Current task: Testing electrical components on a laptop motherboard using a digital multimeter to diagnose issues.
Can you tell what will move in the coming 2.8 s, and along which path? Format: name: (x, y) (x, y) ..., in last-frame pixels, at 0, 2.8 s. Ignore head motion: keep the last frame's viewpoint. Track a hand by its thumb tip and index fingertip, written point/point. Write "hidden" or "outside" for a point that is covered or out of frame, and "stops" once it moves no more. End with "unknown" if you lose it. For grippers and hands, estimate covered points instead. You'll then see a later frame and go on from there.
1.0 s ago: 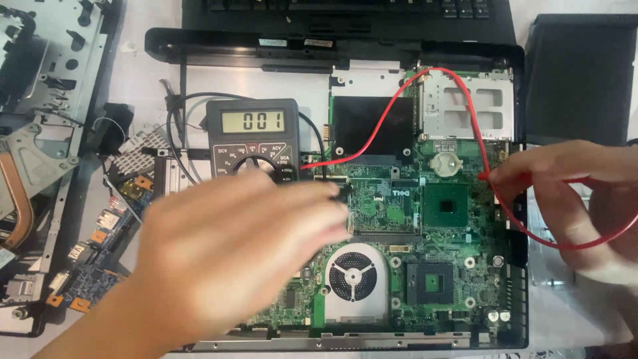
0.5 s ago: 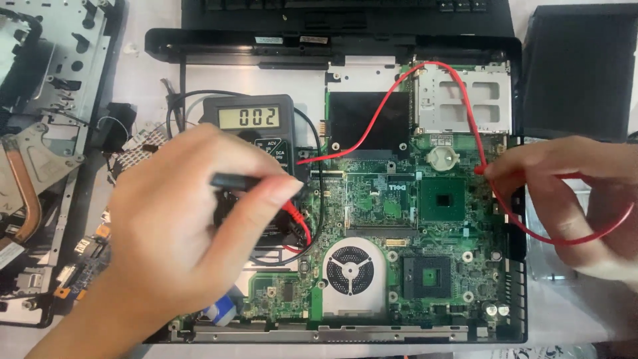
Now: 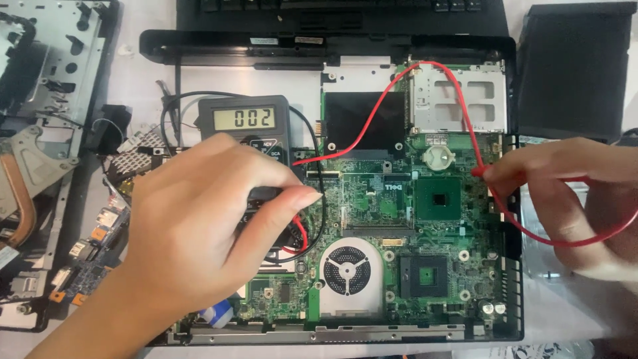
red multimeter probe: (500, 174) (491, 192)
black multimeter probe: (265, 193) (340, 217)
left hand: (303, 184)/(284, 197) (347, 250)/(361, 238)
right hand: (536, 175)/(511, 165) (498, 184)/(501, 165)

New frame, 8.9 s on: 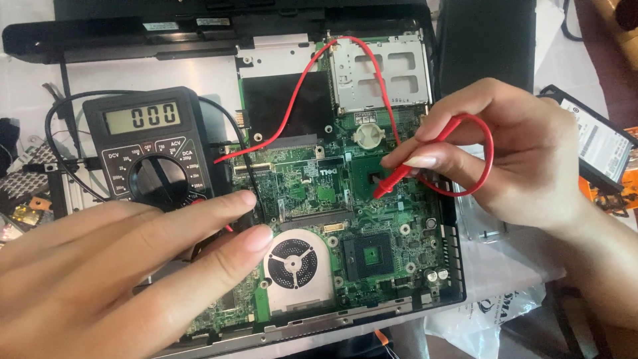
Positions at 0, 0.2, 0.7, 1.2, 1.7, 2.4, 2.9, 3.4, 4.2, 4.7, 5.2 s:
black multimeter probe: hidden hidden hidden (245, 223) (233, 235) (236, 231) (250, 219) (253, 216) (246, 214) (245, 217) (241, 229)

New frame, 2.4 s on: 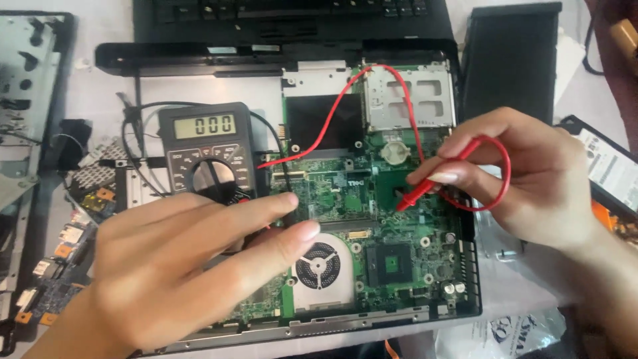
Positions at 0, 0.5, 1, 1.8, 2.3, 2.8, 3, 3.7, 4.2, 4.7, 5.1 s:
black multimeter probe: (294, 214) (281, 218) (277, 219) (270, 218) (276, 217) (294, 215) (285, 217) (280, 214) (290, 219) (298, 224) (301, 221)
right hand: (441, 173)/(448, 157) (441, 167)/(446, 149) (443, 169)/(451, 151) (443, 166)/(451, 146) (440, 163)/(448, 143) (437, 170)/(446, 151) (439, 169)/(445, 149) (438, 168)/(448, 153) stops

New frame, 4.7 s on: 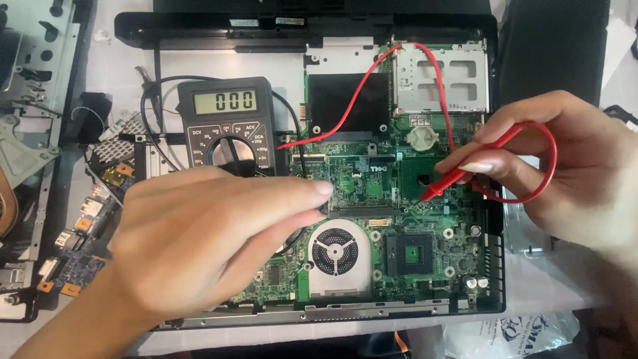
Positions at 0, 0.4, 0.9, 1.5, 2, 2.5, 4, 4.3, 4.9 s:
red multimeter probe: (460, 172) (463, 171) (468, 175) (462, 176) (460, 177) (458, 174) (435, 190) (440, 189) (434, 198)
black multimeter probe: (325, 206) (327, 204) (329, 201) (330, 202) hidden hidden (297, 219) (296, 221) (304, 221)
left hand: (313, 207)/(313, 195) (313, 212)/(332, 212) (298, 211)/(324, 192) (299, 215)/(324, 195) (297, 210)/(322, 192) (310, 204)/(329, 206) (298, 221)/(336, 220) (298, 230)/(336, 225) (317, 229)/(330, 223)
right hand: (474, 158)/(486, 138) (476, 162)/(487, 141) (486, 167)/(491, 143) (482, 168)/(495, 150) (474, 166)/(491, 146) (478, 156)/(492, 142) (469, 170)/(467, 162) (465, 188)/(473, 163) (456, 198)/(466, 175)

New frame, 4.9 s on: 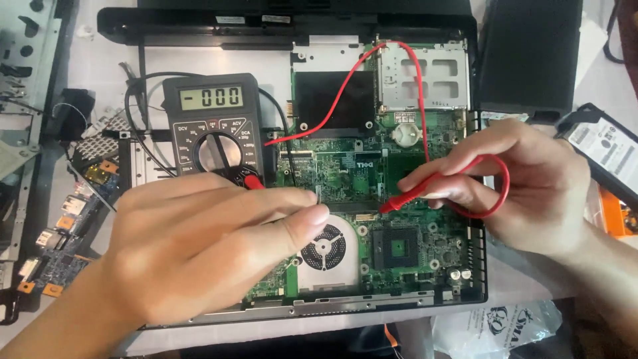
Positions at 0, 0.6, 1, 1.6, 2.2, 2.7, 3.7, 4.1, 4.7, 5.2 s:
red multimeter probe: (417, 191) (420, 187) (421, 187) (439, 164) (430, 147) (420, 152) (464, 106) (476, 103) (486, 113) (489, 114)
left hand: (302, 221)/(315, 215) (292, 219)/(315, 212) (293, 226)/(316, 216) (292, 226)/(314, 215) (298, 224)/(313, 213) (289, 224)/(316, 214) (296, 226)/(310, 214) (298, 229)/(302, 213) (284, 233)/(305, 215) (302, 221)/(307, 209)
right hand: (437, 191)/(447, 169) (444, 190)/(454, 172) (441, 187)/(446, 168) (454, 158)/(460, 143) (458, 141)/(474, 125) (441, 150)/(444, 134) (490, 94)/(500, 82) (504, 85)/(508, 77) (510, 84)/(518, 73) (512, 90)/(522, 72)

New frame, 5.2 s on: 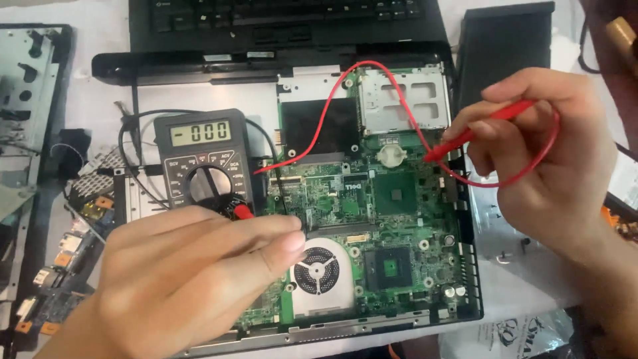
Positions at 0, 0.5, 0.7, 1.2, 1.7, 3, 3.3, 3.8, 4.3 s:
red multimeter probe: (468, 136) (464, 146) (465, 147) (462, 142) (458, 147) (457, 157) stops
black multimeter probe: hidden hidden hidden hidden hidden (297, 220) (301, 228) (306, 212) (312, 207)
left hand: (292, 251)/(295, 241) (266, 264)/(300, 243) (266, 252)/(297, 240) (290, 248)/(295, 236) (287, 252)/(296, 237) (295, 220)/(302, 204) (294, 223)/(302, 213) (291, 218)/(277, 224) (292, 223)/(295, 220)
right hand: (486, 114)/(494, 97) (482, 126)/(476, 126) (479, 117)/(471, 121) (483, 130)/(493, 117) (469, 130)/(477, 118) (442, 159)/(438, 158) (450, 163)/(460, 135) (451, 169)/(454, 141) (455, 167)/(460, 136)

